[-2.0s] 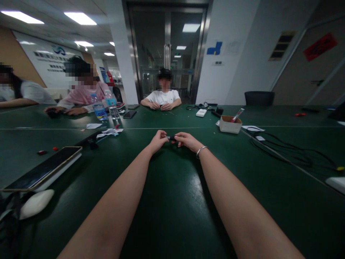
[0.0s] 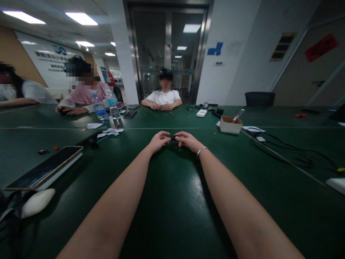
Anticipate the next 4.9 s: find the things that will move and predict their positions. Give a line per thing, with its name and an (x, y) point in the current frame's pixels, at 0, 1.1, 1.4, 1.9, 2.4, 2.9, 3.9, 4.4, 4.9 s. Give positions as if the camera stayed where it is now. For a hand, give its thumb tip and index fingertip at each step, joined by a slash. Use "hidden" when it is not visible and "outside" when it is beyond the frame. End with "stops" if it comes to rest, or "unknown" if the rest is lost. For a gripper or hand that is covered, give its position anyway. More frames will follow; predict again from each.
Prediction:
right hand: (174, 138)/(175, 136) (175, 136)/(175, 131) (177, 138)/(179, 127) (177, 134)/(176, 133) (177, 138)/(177, 131) (177, 137)/(178, 129) (176, 135)/(174, 135) stops

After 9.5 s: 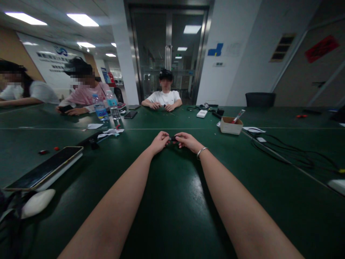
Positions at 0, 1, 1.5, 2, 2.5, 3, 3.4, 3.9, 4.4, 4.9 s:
left hand: (171, 138)/(169, 136) (170, 140)/(168, 137) (168, 137)/(167, 135) (167, 132)/(167, 135) (166, 134)/(168, 134) (166, 129)/(168, 133) (166, 135)/(168, 134) (168, 133)/(168, 133) (170, 135)/(168, 132) (171, 135)/(169, 133)
right hand: (175, 138)/(175, 137) (173, 138)/(174, 139) (172, 137)/(173, 134) (172, 137)/(173, 133) (173, 137)/(173, 134) (173, 136)/(174, 133) (173, 135)/(174, 133) (173, 134)/(174, 134) (173, 132)/(174, 136) (175, 131)/(175, 133)

